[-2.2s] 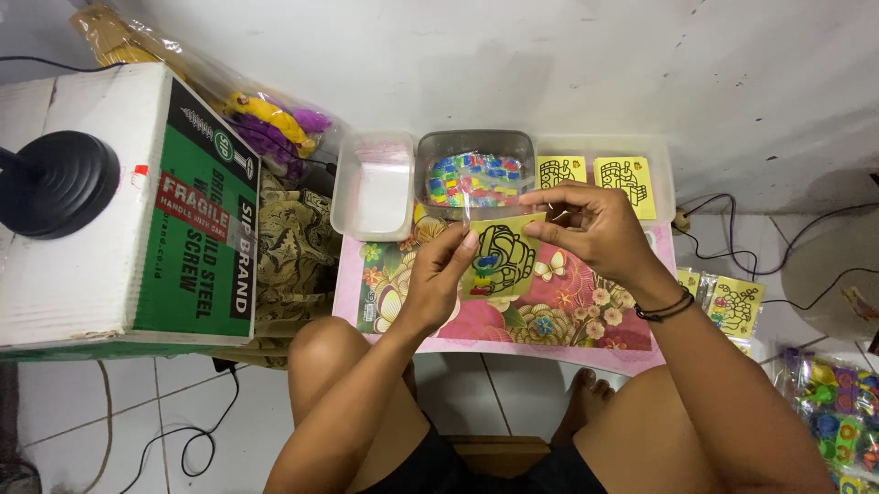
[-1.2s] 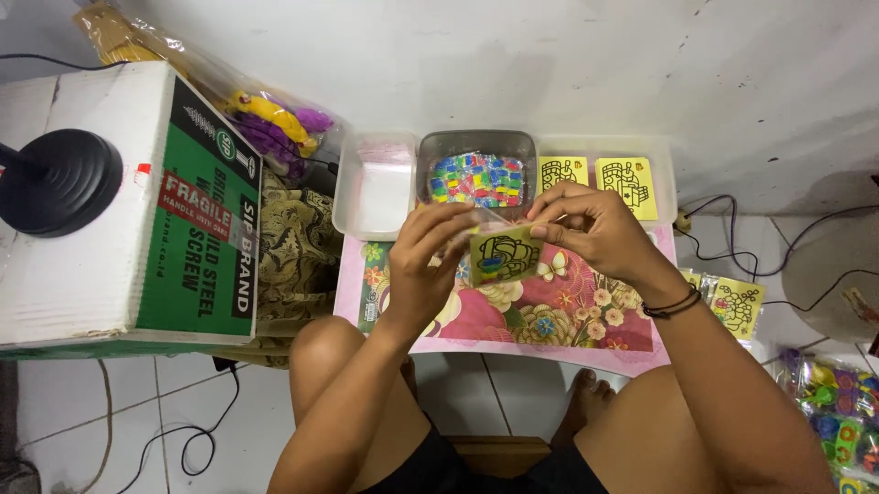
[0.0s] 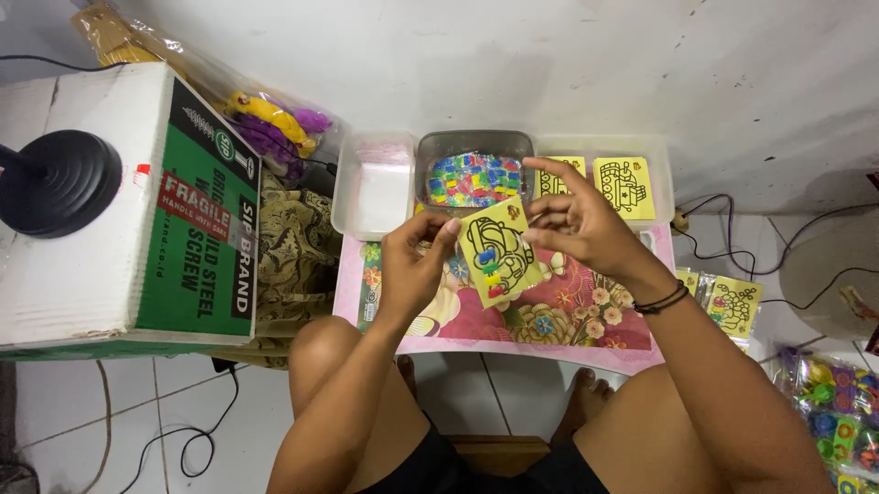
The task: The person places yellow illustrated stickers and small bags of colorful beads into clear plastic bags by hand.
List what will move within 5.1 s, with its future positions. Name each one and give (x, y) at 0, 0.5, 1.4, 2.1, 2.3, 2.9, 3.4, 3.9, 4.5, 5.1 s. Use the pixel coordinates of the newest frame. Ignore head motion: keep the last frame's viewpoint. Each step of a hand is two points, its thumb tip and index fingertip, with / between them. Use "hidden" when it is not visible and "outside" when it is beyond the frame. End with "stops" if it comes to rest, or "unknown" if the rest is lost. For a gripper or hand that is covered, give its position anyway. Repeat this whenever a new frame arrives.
bagged yellow sticker with beads: (500, 251) (503, 233) (729, 201) (803, 413) (792, 430) (747, 412) (729, 399) (755, 372) hidden hidden
left hand: (458, 223)/(460, 232) (469, 231)/(446, 195) (504, 255)/(500, 206) (501, 309)/(504, 282) (497, 308)/(502, 282) (502, 307)/(510, 292) (504, 305)/(509, 293) (523, 297)/(526, 286) (458, 290)/(458, 287) (448, 305)/(443, 316)
right hand: (524, 241)/(525, 162) (530, 221)/(534, 192) (775, 200)/(775, 184) (838, 432)/(846, 421) (817, 443)/(828, 437) (755, 415)/(775, 409) (735, 406)/(756, 403) (798, 375)/(838, 369) (481, 174)/(470, 144) (392, 209)/(388, 198)

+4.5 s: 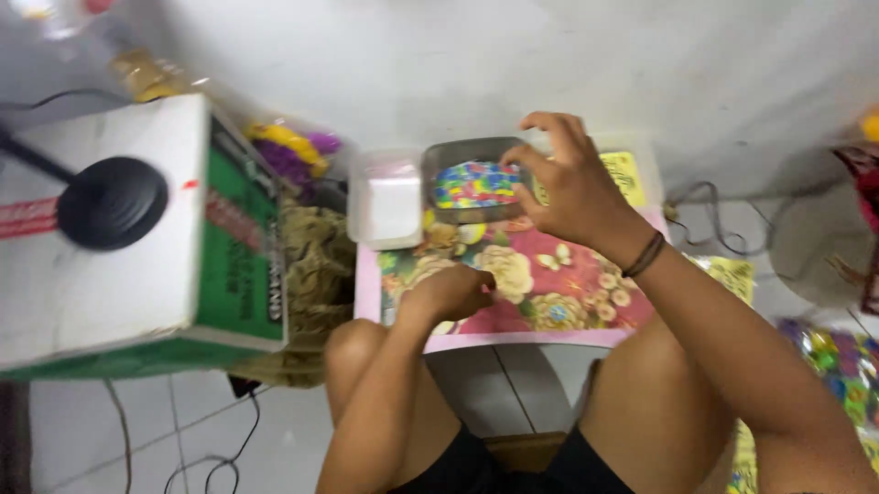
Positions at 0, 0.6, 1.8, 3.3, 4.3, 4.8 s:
clear plastic bag: hidden hidden (465, 189) (546, 248) (544, 255) (542, 247)
left hand: (490, 298)/(489, 295) (478, 314)/(472, 325) (462, 237)/(467, 237) (535, 264)/(522, 266) (530, 246)/(529, 269) (528, 284)/(527, 288)
right hand: (517, 187)/(508, 161) (420, 223)/(417, 212) (499, 200)/(496, 198) (574, 253)/(566, 227) (566, 268)/(559, 275) (580, 238)/(553, 259)

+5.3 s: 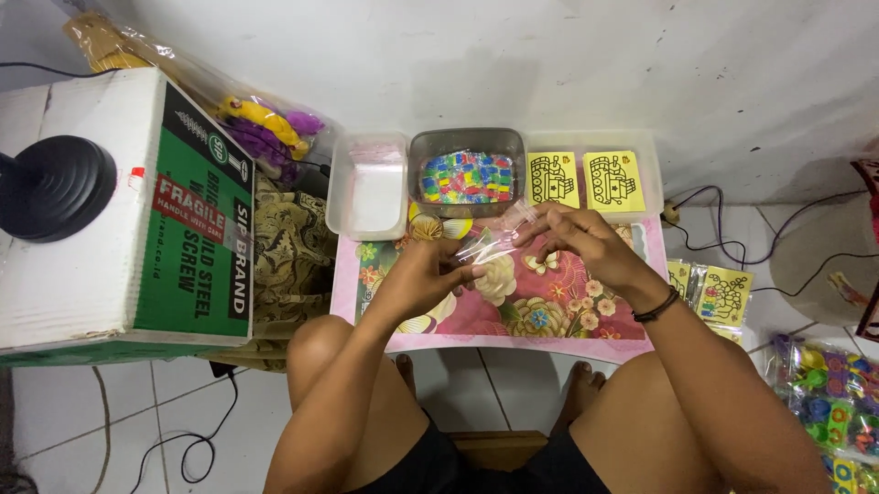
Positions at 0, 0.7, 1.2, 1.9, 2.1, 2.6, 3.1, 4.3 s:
yellow tank sticker: (613, 181) (613, 181) (613, 181) (616, 178) (615, 175) (611, 165) (561, 166) (550, 188)
left hand: (476, 275)/(467, 275) (482, 282)/(485, 264) (475, 273)/(469, 251) (469, 269)/(466, 246) (471, 267)/(465, 244) (474, 269)/(471, 247) stops
right hand: (554, 212)/(522, 240) (554, 210)/(518, 235) (591, 181)/(589, 164) (601, 203)/(606, 192) (618, 191)/(625, 170) (640, 152)/(616, 143) (586, 180)/(604, 131) (588, 187)/(594, 145)

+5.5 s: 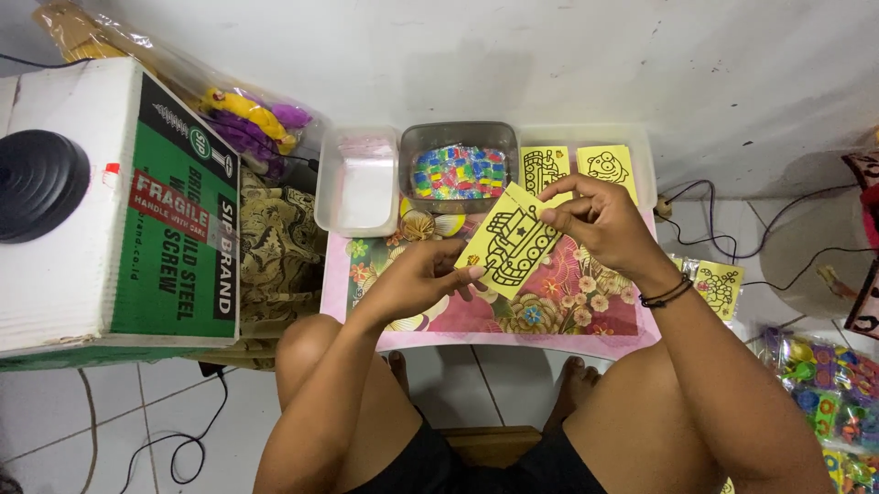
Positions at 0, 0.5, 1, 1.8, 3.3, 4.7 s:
clear plastic bag: (505, 247) (511, 240) (512, 231) (518, 227) (535, 199) (466, 145)
yellow tank sticker: (512, 240) (509, 239) (499, 246) (480, 275) (471, 214) (396, 175)
left hand: (474, 275)/(475, 275) (472, 269)/(475, 270) (478, 262)/(475, 265) (480, 263)/(479, 266) (439, 224)/(446, 203) (373, 187)/(369, 172)
right hand: (545, 214)/(542, 196) (567, 191)/(566, 210) (557, 207)/(540, 211) (537, 235)/(520, 244) (553, 196)/(546, 204) (471, 224)/(442, 213)

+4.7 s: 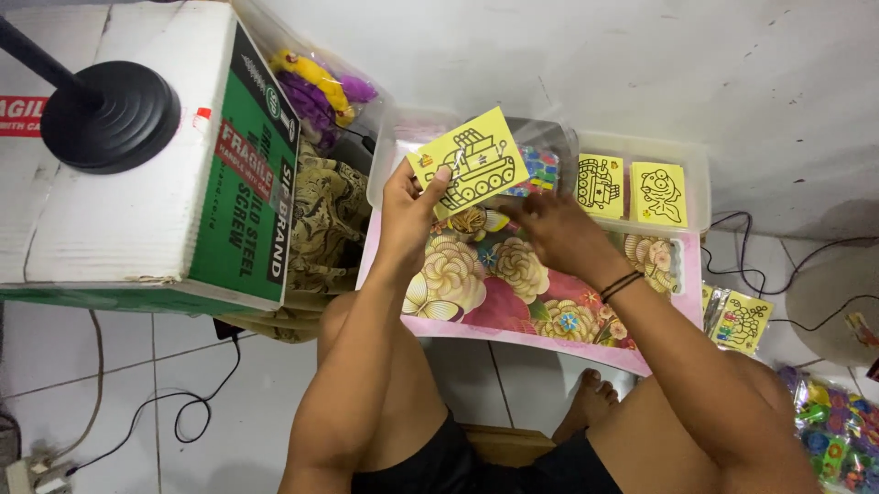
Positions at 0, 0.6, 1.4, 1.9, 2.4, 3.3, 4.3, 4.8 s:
clear plastic bag: (538, 144) (537, 149) (535, 153) (532, 146) (538, 161) (554, 176) stops
yellow tank sticker: (467, 163) (470, 168) (472, 172) (467, 173) (475, 179) (495, 195) (489, 196) (487, 195)
left hand: (444, 172)/(438, 156) (449, 173)/(444, 161) (450, 175)/(445, 157) (446, 175)/(437, 155) (451, 182)/(446, 160) (472, 198)/(470, 181) (464, 198)/(463, 177) (464, 197)/(464, 179)
right hand: (529, 224)/(501, 209) (491, 245)/(471, 229) (487, 230)/(473, 221) (498, 208)/(513, 208) (613, 169)/(617, 159) (621, 191)/(630, 184) (547, 244)/(545, 246) (558, 229)/(562, 222)

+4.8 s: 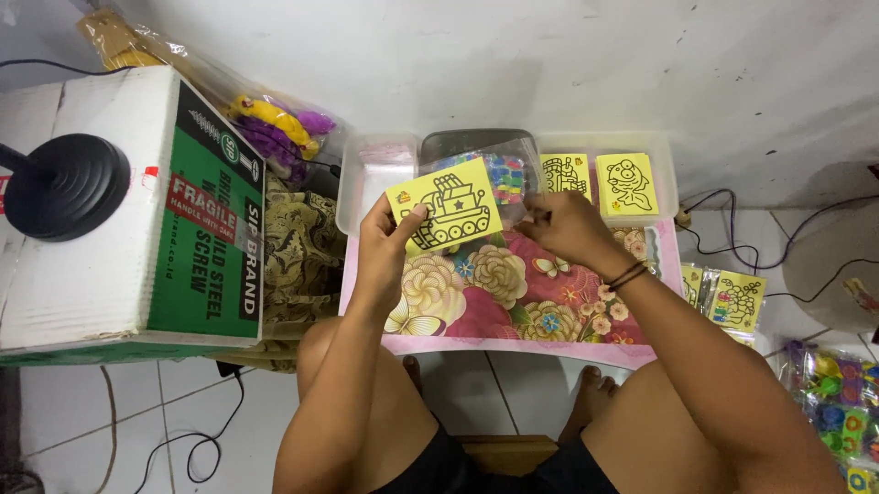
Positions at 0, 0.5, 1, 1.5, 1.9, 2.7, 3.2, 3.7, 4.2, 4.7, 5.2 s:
clear plastic bag: (505, 181) (506, 184) (569, 197) (573, 223) (575, 229) (567, 228) (564, 222) (556, 219) (548, 197) (521, 161) (518, 162)
yellow tank sticker: (444, 206) (448, 208) (476, 224) (495, 229) (502, 233) (492, 225) (486, 220) (482, 219) (466, 210) (439, 193) (441, 193)
left hand: (421, 210)/(421, 193) (425, 212)/(424, 193) (450, 223)/(454, 203) (470, 228)/(472, 198) (484, 252)/(483, 209) (475, 247)/(469, 202) (471, 242)/(461, 196) (467, 241)/(458, 197) (453, 232)/(443, 194) (432, 219)/(410, 186) (430, 218)/(414, 184)
right hand: (523, 230)/(527, 222) (578, 173)/(577, 172) (542, 216)/(542, 200) (529, 242)/(528, 231) (531, 252)/(526, 242) (535, 240)/(516, 243) (552, 222)/(531, 233) (556, 230)/(524, 236) (580, 179)/(546, 186) (516, 217)/(498, 222) (508, 210)/(496, 217)

